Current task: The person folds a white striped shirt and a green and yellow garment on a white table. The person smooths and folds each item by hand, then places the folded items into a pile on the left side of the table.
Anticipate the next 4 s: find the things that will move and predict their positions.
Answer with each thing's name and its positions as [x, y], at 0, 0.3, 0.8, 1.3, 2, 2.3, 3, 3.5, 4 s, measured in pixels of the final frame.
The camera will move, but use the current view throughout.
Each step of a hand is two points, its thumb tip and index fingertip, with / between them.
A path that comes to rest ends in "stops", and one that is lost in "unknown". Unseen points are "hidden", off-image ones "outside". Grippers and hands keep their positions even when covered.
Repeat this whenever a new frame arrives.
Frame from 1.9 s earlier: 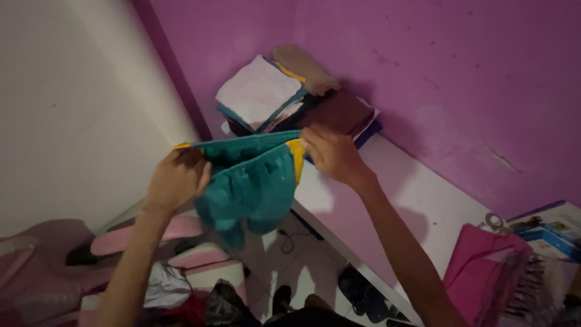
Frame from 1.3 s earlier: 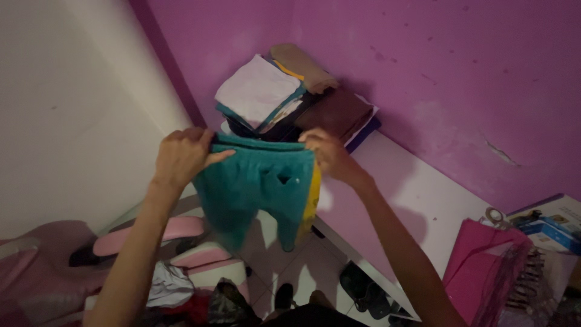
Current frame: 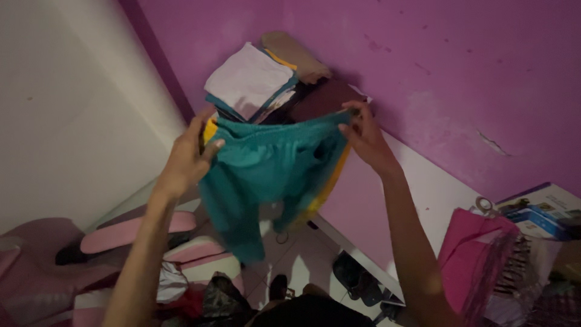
green pants with yellow stripe: [268, 174] [274, 179] [280, 182] [275, 190] [299, 182] [302, 176] [302, 163] [317, 164] [332, 163]
left hand: [221, 141]/[214, 113] [214, 150]/[214, 150] [256, 130]/[247, 127] [278, 145]/[269, 117] [278, 189]/[271, 172] [287, 194]/[279, 175] [270, 178]/[269, 189] [294, 210]/[293, 207] [303, 208]/[300, 204]
right hand: [341, 127]/[343, 114] [361, 138]/[348, 127] [300, 135]/[309, 131] [274, 140]/[283, 121] [277, 122]/[298, 112] [290, 109]/[310, 101] [324, 83]/[342, 84] [321, 84]/[341, 84] [348, 77]/[366, 83]

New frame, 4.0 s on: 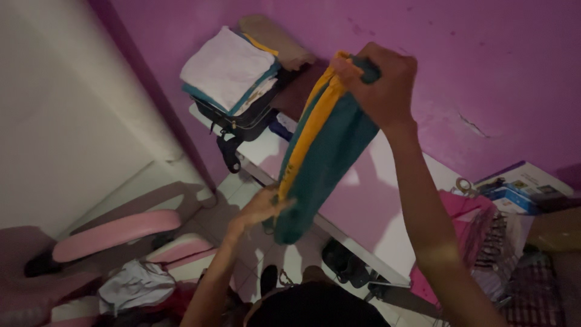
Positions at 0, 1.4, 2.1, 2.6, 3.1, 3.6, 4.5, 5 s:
green pants with yellow stripe: [320, 153] [367, 204] [363, 199] [361, 199] [364, 198] [371, 202] [362, 199] [364, 195]
left hand: [291, 199]/[287, 194] [301, 157]/[306, 153] [308, 186]/[306, 177] [276, 187]/[260, 174] [262, 161]/[261, 163] [272, 199]/[278, 203] [269, 202]/[276, 190] [279, 155]/[283, 155]
right hand: [336, 63]/[354, 70] [526, 182]/[527, 202] [399, 224]/[399, 226] [368, 224]/[364, 228] [324, 208]/[324, 210] [265, 200]/[282, 191] [285, 203]/[285, 196] [309, 213]/[305, 213]

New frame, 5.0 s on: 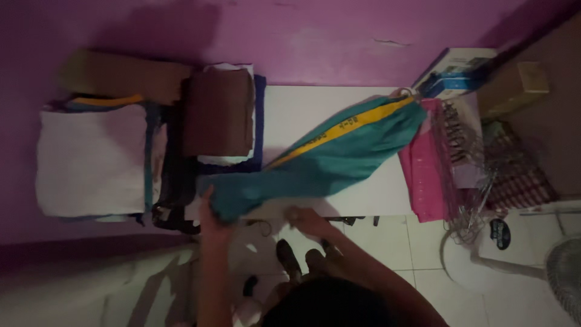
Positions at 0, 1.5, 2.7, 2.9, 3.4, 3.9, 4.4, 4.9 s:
green pants with yellow stripe: [320, 163] [301, 146] [250, 169] [250, 169] [250, 170] [258, 167] [263, 168] [323, 153]
left hand: [214, 190]/[218, 181] [168, 132]/[167, 128] [129, 200]/[118, 190] [130, 203]/[119, 194] [133, 208]/[118, 197] [139, 203]/[130, 195] [139, 191]/[139, 186] [196, 188]/[188, 175]
right hand: [283, 215]/[280, 215] [427, 109]/[431, 107] [355, 130]/[374, 131] [351, 133]/[358, 130] [352, 133]/[367, 118] [375, 122]/[372, 118] [384, 114]/[379, 110] [445, 106]/[436, 103]

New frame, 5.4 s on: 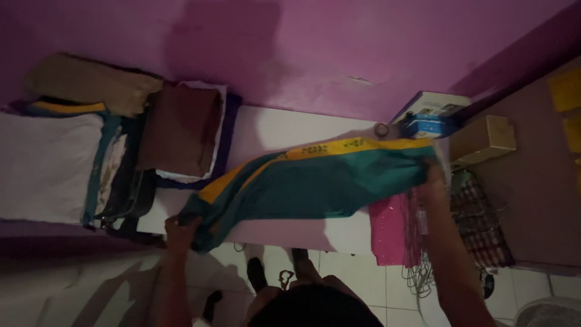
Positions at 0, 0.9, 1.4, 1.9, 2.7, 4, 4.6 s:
green pants with yellow stripe: [309, 184] [327, 182] [327, 185] [323, 190] [322, 193] [299, 195] [278, 191]
left hand: [206, 214]/[180, 209] [213, 207]/[208, 211] [176, 220]/[170, 211] [243, 253]/[241, 252] [208, 220]/[195, 204] [187, 228]/[185, 212] [190, 207]/[176, 200]
right hand: [423, 150]/[417, 147] [316, 200]/[319, 179] [292, 224]/[290, 196] [259, 211]/[258, 215] [267, 224]/[258, 202] [270, 214]/[270, 194] [270, 205]/[270, 193]

